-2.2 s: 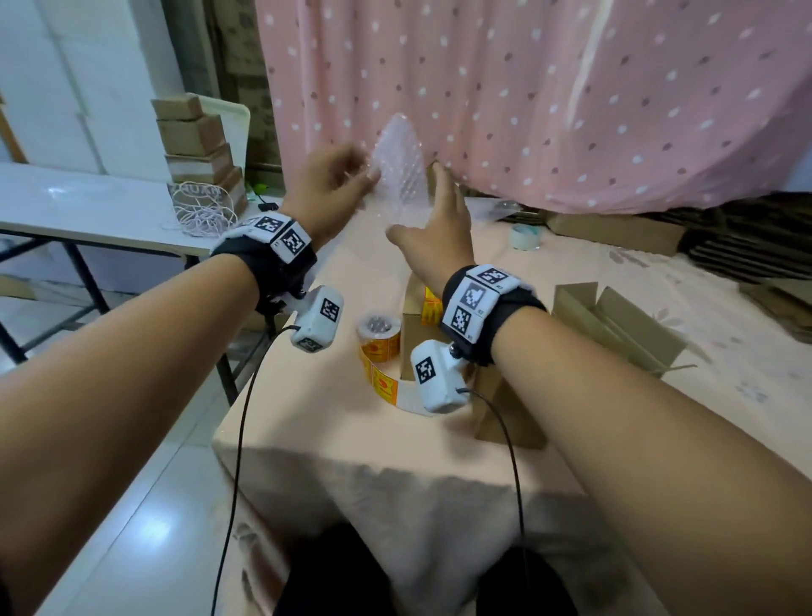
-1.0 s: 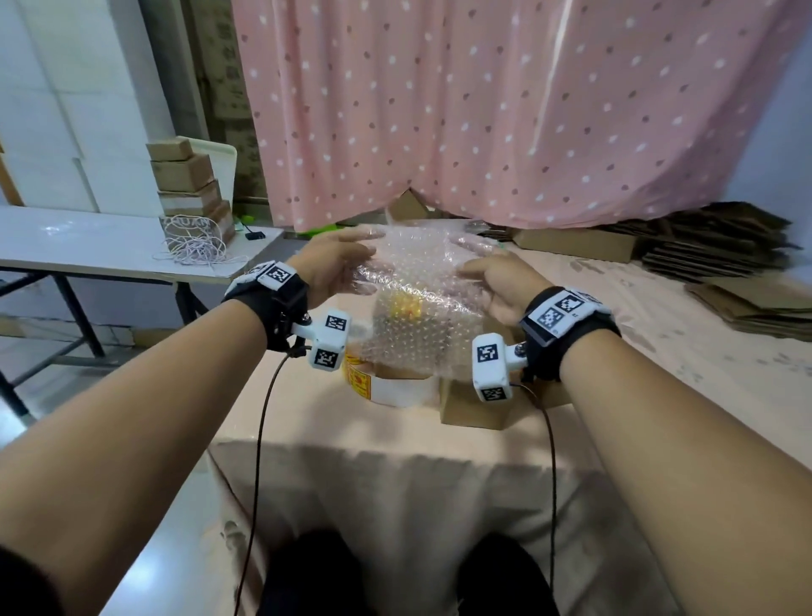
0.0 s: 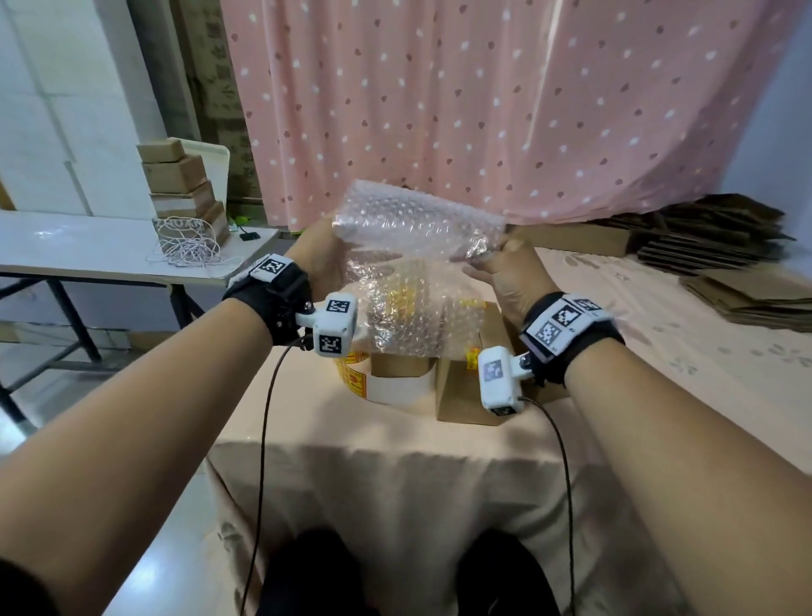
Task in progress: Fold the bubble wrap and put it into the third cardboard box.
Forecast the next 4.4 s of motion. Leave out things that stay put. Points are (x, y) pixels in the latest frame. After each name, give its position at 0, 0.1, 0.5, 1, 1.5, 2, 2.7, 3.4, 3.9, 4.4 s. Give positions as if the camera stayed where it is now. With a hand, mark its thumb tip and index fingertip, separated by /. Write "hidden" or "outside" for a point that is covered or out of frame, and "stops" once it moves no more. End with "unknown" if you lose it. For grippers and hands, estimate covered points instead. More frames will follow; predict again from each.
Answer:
clear bubble wrap sheet: (416, 264) (412, 271) (404, 283) (401, 285) (405, 284) (419, 264) (443, 235) (444, 249) (438, 281) (435, 255)
left hand: (359, 229)/(377, 231) (357, 229)/(375, 231) (339, 246)/(358, 218) (362, 228)/(373, 233) (339, 221)/(364, 241) (372, 248)/(370, 235) (395, 242)/(391, 229) (402, 247)/(415, 235) (389, 253)/(407, 245) (356, 227)/(374, 233)
right hand: (464, 266)/(457, 254) (465, 273)/(452, 260) (473, 261)/(448, 255) (438, 285)/(445, 276) (443, 280)/(457, 284) (449, 265)/(463, 253) (471, 243)/(473, 240) (476, 265)/(473, 243) (483, 264)/(477, 252) (496, 279)/(478, 264)

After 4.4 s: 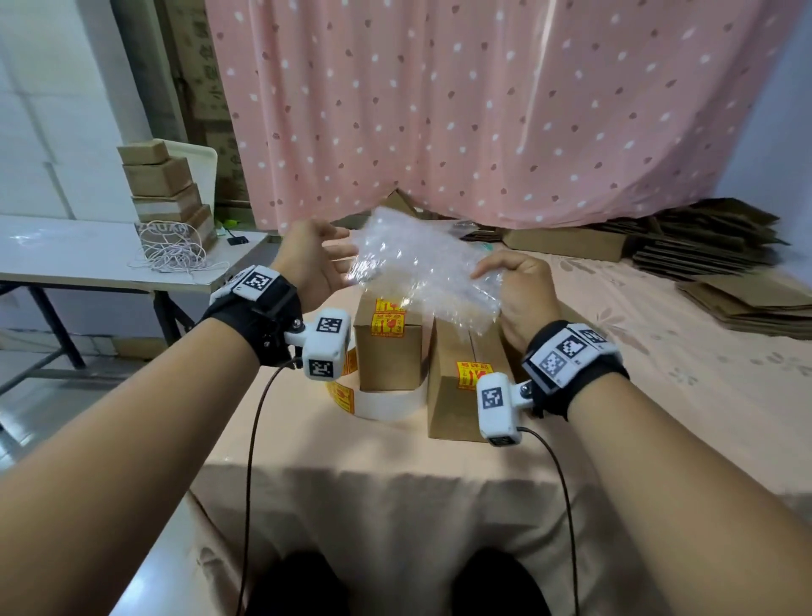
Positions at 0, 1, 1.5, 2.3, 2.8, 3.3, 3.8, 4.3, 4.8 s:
clear bubble wrap sheet: (426, 264) (518, 224) (598, 237) (583, 296) (574, 311) (586, 322) (584, 326) (581, 330) (575, 341)
small plain cardboard box: (543, 322) (543, 322) (543, 322) (543, 322) (543, 322) (543, 322) (593, 352) (580, 358) (574, 364)
left hand: (342, 235)/(361, 241) (476, 228)/(459, 226) (548, 248)/(539, 253) (546, 315)/(521, 301) (544, 329)/(528, 311) (536, 337)/(542, 334) (523, 347)/(540, 336) (523, 344)/(552, 316) (524, 347)/(526, 335)
right hand: (491, 289)/(471, 274) (489, 264)/(491, 254) (569, 270)/(566, 263) (554, 327)/(567, 306) (554, 341)/(558, 331) (561, 328)/(574, 337) (557, 351)/(570, 327) (548, 347)/(560, 311) (547, 355)/(540, 338)

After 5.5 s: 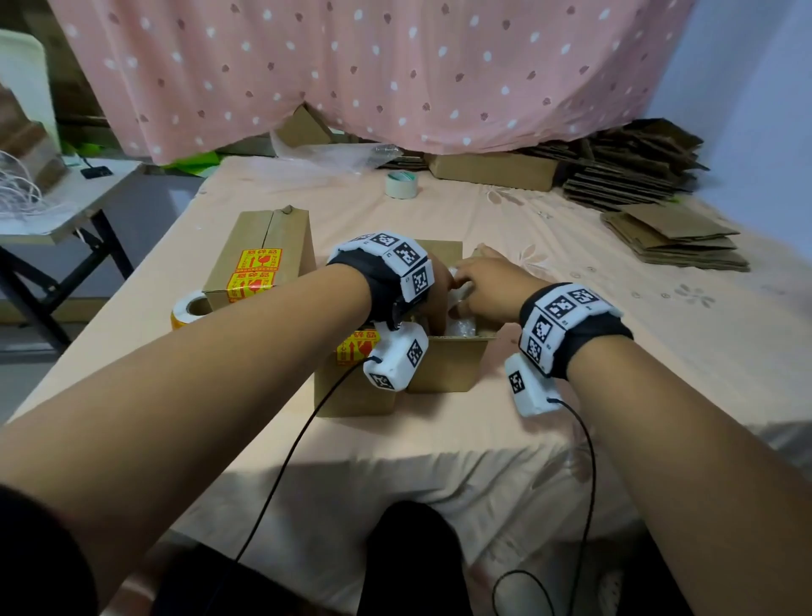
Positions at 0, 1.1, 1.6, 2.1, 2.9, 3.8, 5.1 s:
small plain cardboard box: (450, 351) (441, 347) (450, 346) (447, 346) (442, 351) (442, 358) (441, 378)
left hand: (444, 325)/(442, 295) (434, 272)/(428, 275) (442, 260)/(419, 230) (431, 287)/(434, 288) (420, 309)/(432, 307) (427, 318)/(426, 297) (442, 316)/(434, 306)
right hand: (449, 315)/(457, 306) (439, 279)/(440, 255) (451, 284)/(450, 251) (468, 267)/(449, 252) (442, 346)/(469, 313) (440, 313)/(456, 259) (467, 325)/(451, 329)

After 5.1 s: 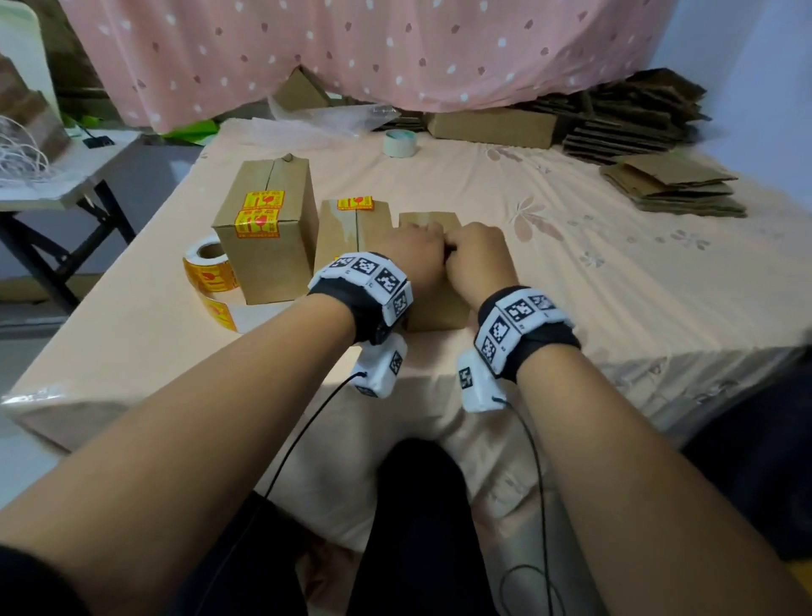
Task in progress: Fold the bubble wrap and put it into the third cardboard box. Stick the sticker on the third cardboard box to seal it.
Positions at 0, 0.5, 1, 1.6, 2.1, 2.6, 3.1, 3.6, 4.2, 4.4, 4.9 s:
small plain cardboard box: (434, 282) (430, 290) (424, 290) (425, 282) (416, 265) stops
roll of yellow fragile stickers: (211, 265) (211, 265) (211, 265) (211, 265) (211, 265) (215, 247) (209, 254) stops
left hand: (437, 249)/(430, 242) (424, 245)/(434, 240) (428, 237)/(441, 231) (413, 195)/(430, 181) (279, 199)/(257, 227) (234, 327)/(252, 292) (263, 319)/(234, 303) (259, 320)/(227, 322) (232, 306)/(243, 309) (229, 313)/(240, 314) (230, 309)/(242, 317)
right hand: (461, 256)/(446, 262) (442, 252)/(428, 239) (443, 251)/(436, 243) (433, 256)/(434, 256) (430, 255)/(423, 254) (424, 256)/(417, 258) (424, 258)/(416, 260) (424, 259)/(415, 259) (423, 256)/(419, 254) stops

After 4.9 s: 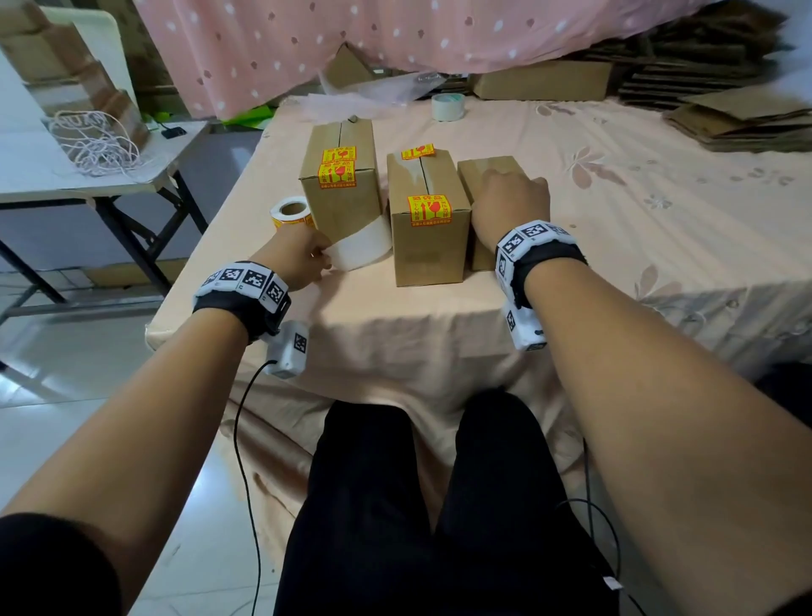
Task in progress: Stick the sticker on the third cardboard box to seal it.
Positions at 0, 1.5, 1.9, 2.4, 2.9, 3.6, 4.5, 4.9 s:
yellow fragile sticker: hidden hidden hidden hidden hidden hidden (428, 112) (440, 127)
left hand: (317, 255)/(326, 263) (283, 248)/(266, 218) (278, 238)/(281, 254) (288, 227)/(292, 246) (293, 229)/(295, 253) (332, 239)/(283, 257) (428, 126)/(421, 127) (438, 135)/(424, 136)

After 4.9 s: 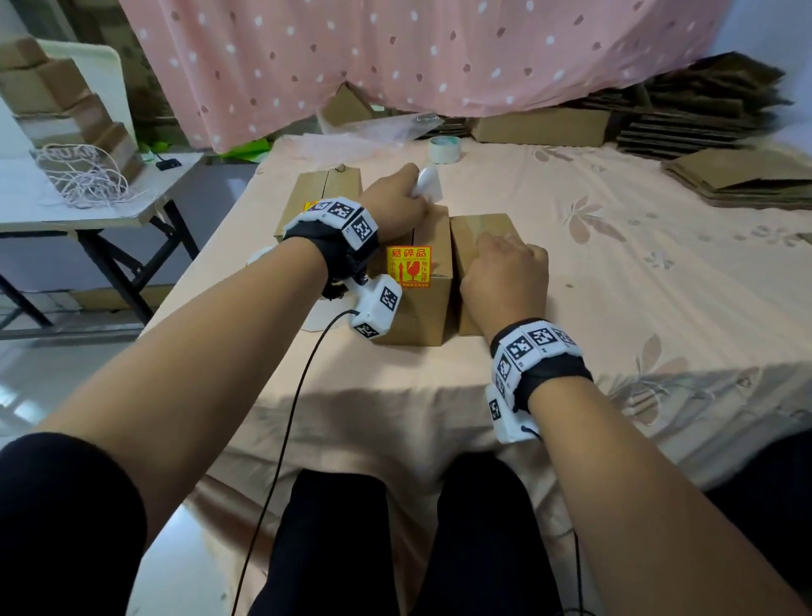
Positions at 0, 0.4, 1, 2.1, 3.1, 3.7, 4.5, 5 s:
small plain cardboard box: (480, 259) (479, 255) (474, 254) (491, 235) stops
yellow fragile sticker: (429, 184) (437, 191) (430, 196) (428, 209) (427, 210) (424, 231) (409, 248) (413, 252)
left hand: (426, 193)/(412, 192) (432, 200)/(419, 196) (424, 204)/(410, 207) (424, 219)/(411, 222) (425, 218)/(416, 212) (403, 241)/(402, 236) (396, 248)/(408, 253) (397, 253)/(401, 258)
right hand: (487, 261)/(481, 259) (485, 261)/(479, 267) (488, 258)/(486, 267) (424, 296)/(405, 283) (432, 220)/(433, 183) (438, 231)/(413, 228) (442, 239)/(411, 245) (428, 241)/(417, 235)

